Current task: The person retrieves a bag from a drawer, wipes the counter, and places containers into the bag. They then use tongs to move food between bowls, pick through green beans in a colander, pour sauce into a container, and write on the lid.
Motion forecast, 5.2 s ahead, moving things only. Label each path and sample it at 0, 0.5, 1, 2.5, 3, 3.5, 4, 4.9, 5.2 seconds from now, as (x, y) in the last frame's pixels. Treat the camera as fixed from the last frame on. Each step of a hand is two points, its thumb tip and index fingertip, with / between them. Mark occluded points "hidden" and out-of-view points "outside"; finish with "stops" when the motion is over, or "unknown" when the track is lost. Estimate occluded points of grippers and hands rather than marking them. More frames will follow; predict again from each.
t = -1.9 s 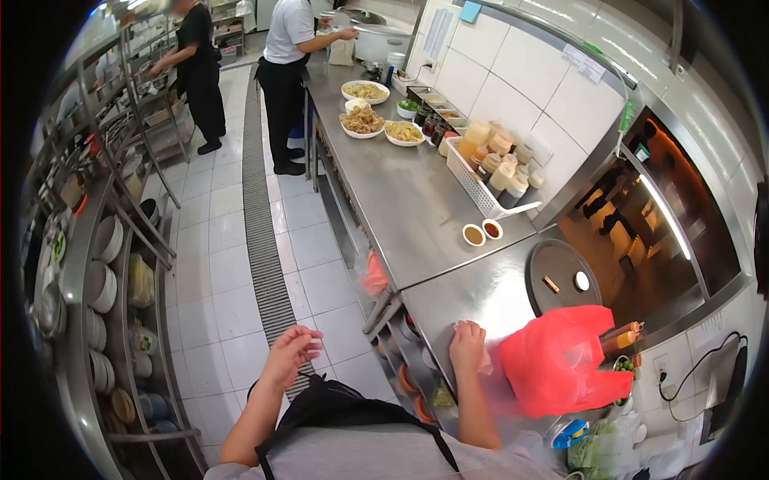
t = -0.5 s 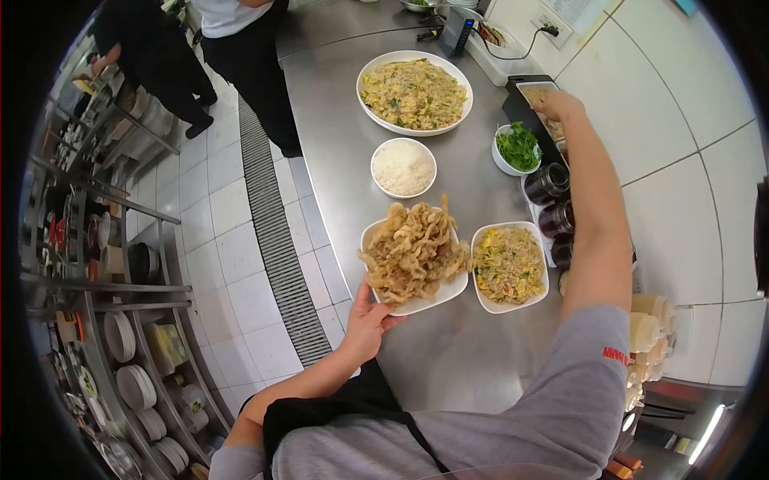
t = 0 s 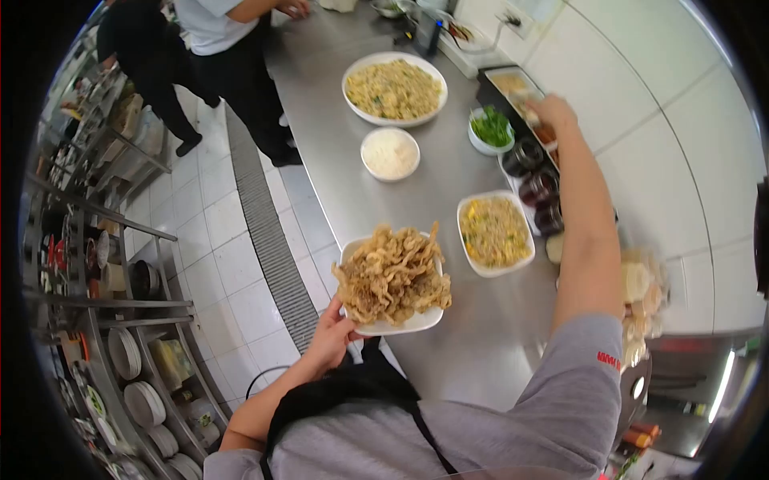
square white bowl of fried meat strips: (392, 281) (464, 377) (488, 391) (489, 392) (497, 402) (501, 409) (501, 409) (503, 407) (500, 392)
metal tongs: hidden (527, 355) (520, 393) (524, 401) (504, 412) (538, 403) (515, 400) (532, 401) (520, 386)
left hand: (357, 318)/(352, 282) (427, 361)/(436, 325) (456, 377)/(461, 341) (455, 377)/(459, 344) (455, 376)/(463, 347) (455, 376)/(465, 351) (456, 377)/(464, 351) (456, 370)/(467, 347) (460, 343)/(473, 332)
right hand: (525, 98)/(544, 103) (541, 371)/(555, 349) (533, 401)/(547, 383) (533, 418)/(546, 398) (512, 425)/(524, 407) (542, 416)/(554, 407) (524, 410)/(526, 408) (539, 413)/(541, 409) (529, 399)/(528, 401)

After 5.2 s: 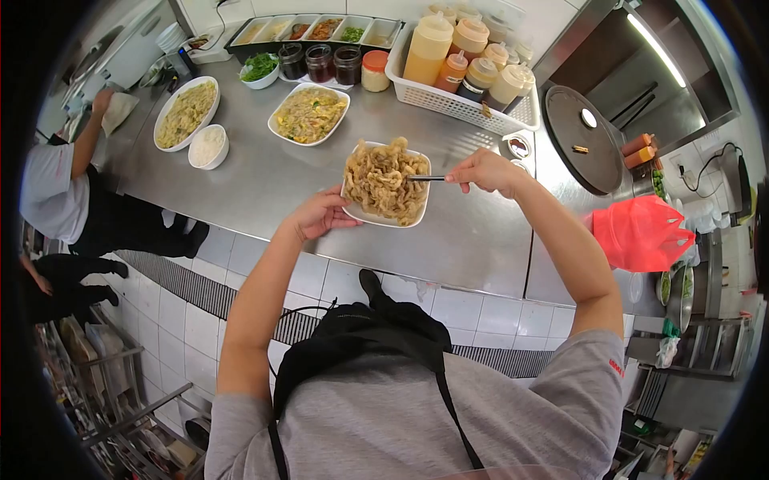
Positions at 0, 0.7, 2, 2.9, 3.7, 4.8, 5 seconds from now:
square white bowl of fried meat strips: (386, 184) (384, 174) (383, 175) (383, 175) (384, 176) (382, 177) (407, 189)
metal tongs: (431, 178) (439, 191) (414, 124) (409, 122) (327, 4) hidden hidden
left hand: (346, 197)/(357, 184) (341, 192)/(344, 186) (358, 200)/(347, 187) (355, 196)/(346, 185) (353, 199)/(345, 188) (358, 201)/(341, 174) (379, 208)/(369, 176)
right hand: (450, 178)/(458, 184) (453, 203)/(461, 189) (431, 122)/(442, 119) (419, 126)/(423, 118) (332, 8)/outside (560, 183)/(560, 177) (581, 255)/(586, 253)

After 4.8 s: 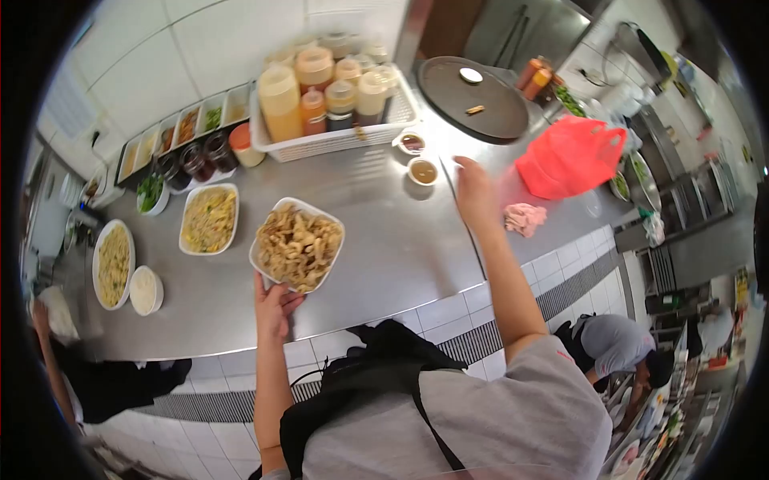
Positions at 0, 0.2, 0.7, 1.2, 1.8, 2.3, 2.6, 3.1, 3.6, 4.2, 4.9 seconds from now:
square white bowl of fried meat strips: (297, 246) (324, 245) (427, 234) (418, 234) (394, 229) stops
pink cloth: (524, 218) (524, 216) (469, 215) (488, 216) (484, 221) stops
wooden clothespin: (475, 109) (475, 109) (475, 109) (475, 109) (478, 136) (483, 195) (369, 358) (263, 387) (265, 343) (277, 330) (291, 316)
left hand: (286, 281)/(261, 262) (307, 279)/(285, 252) (415, 260)/(387, 236) (437, 264)/(394, 267) (365, 295)/(352, 281) (386, 297)/(387, 288) (379, 363)/(384, 345) (269, 389)/(269, 383) (269, 351)/(270, 348) (290, 327)/(290, 324) (292, 325)/(292, 322)
right hand: (459, 167)/(458, 160) (520, 211)/(524, 206) (466, 213)/(455, 212) (501, 215)/(498, 205) (472, 112)/(466, 111) (489, 215)/(497, 200) (415, 355)/(406, 360) (332, 341)/(306, 331) (330, 336)/(306, 330) unknown

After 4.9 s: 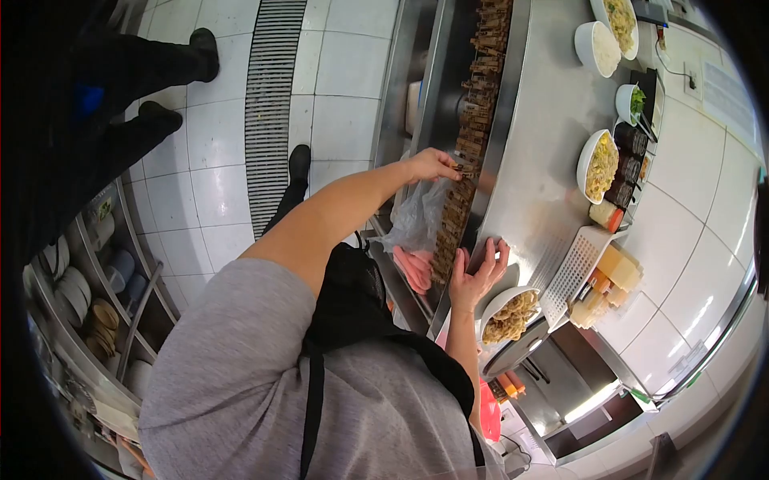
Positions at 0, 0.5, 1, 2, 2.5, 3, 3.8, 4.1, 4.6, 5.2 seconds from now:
square white bowl of fried rice: (598, 166) (598, 166) (598, 166) (598, 166) (598, 166) (580, 205) (538, 251) stops
wooden clothespin: hidden hidden hidden (571, 309) (563, 327) (522, 345) (539, 342) (530, 357) (525, 354) (536, 309)
left hand: (459, 172)/(456, 167) (455, 172)/(450, 169) (441, 162)/(440, 160) (391, 95)/(392, 93) (584, 198)/(573, 176) (564, 210)/(562, 205) (530, 228)/(533, 223) (553, 341)/(550, 334) (533, 363)/(533, 358) (550, 219)/(558, 208)
right hand: (462, 248)/(490, 238) (465, 252)/(493, 240) (468, 262)/(500, 248) (583, 310)/(568, 306) (567, 331)/(559, 328) (518, 355)/(518, 353) (541, 355)/(539, 348) (529, 365)/(539, 363) (529, 371)/(526, 367) (549, 317)/(547, 315)

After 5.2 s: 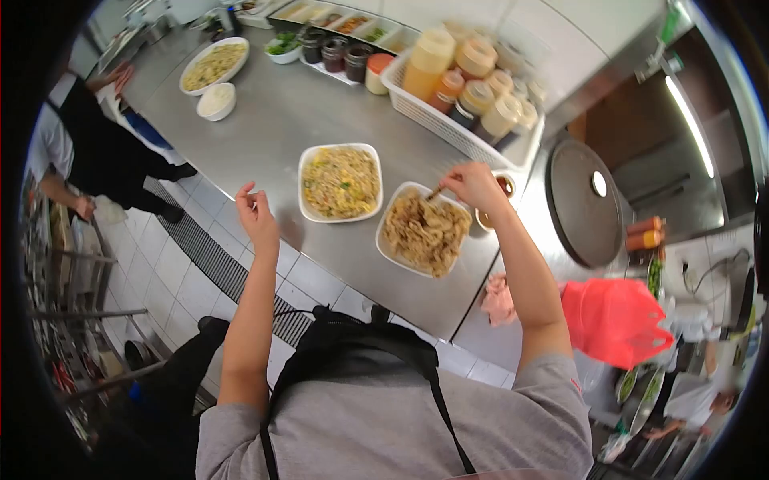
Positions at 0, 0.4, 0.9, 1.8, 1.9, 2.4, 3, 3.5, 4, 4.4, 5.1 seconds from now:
metal tongs: hidden hidden hidden hidden (299, 62) (333, 219) (343, 204) (362, 213) (347, 225) (415, 277) (627, 409)
left hand: (260, 189)/(253, 181) (277, 186)/(273, 179) (278, 185)/(276, 179) (283, 188)/(283, 183) (284, 189)/(284, 185) (286, 190)/(285, 185) (286, 192)/(285, 185) (288, 189)/(290, 183) (288, 189)/(289, 183) (288, 190)/(289, 180) (242, 242)/(240, 235)
right hand: (445, 178)/(451, 177) (372, 36)/(378, 36) (290, 30)/(289, 26) (281, 45)/(287, 33) (294, 74)/(298, 40) (347, 227)/(363, 217) (357, 208)/(371, 200) (375, 228)/(394, 221) (352, 236)/(374, 226) (429, 297)/(441, 294) (624, 410)/(621, 419)

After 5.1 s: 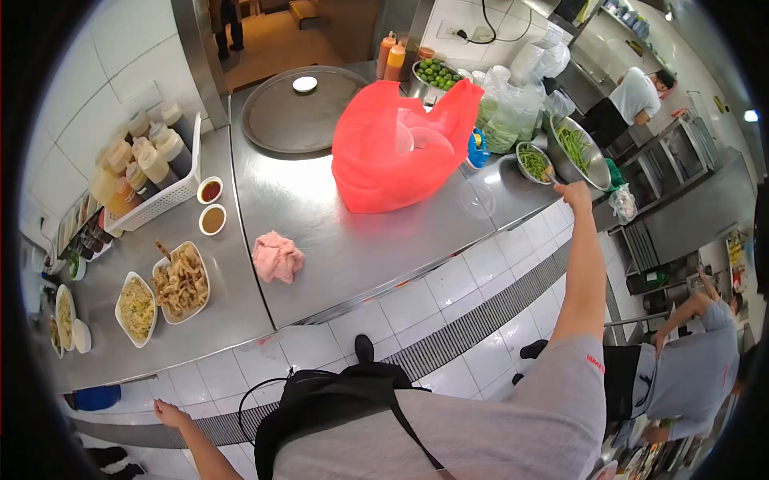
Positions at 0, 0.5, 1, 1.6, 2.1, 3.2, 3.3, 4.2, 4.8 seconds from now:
metal tongs: (554, 180) (545, 87) (177, 248) (128, 263) (88, 175) (63, 234) stops
square white bowl of stir-fried vegetables: (56, 338) (56, 338) (56, 338) (56, 338) (56, 338) (56, 338) (56, 338) (79, 385) (90, 362)
small round bowl of white rice: (81, 336) (81, 336) (81, 336) (81, 336) (81, 336) (81, 336) (81, 336) (81, 336) (97, 331)
left hand: (153, 397)/(151, 395) (173, 427)/(171, 424) (141, 363)/(141, 357) (126, 341)/(131, 333) (115, 347)/(115, 343) (64, 359)/(68, 359) (60, 352)/(62, 350) (85, 405)/(83, 397) (89, 381)/(88, 372)
right hand: (553, 184)/(563, 193) (545, 96)/(544, 99) (161, 295)/(152, 264) (101, 290)/(110, 279) (69, 206)/(72, 184) (51, 256)/(50, 245) (46, 279)/(45, 271) (85, 359)/(76, 321) (95, 348)/(90, 314)

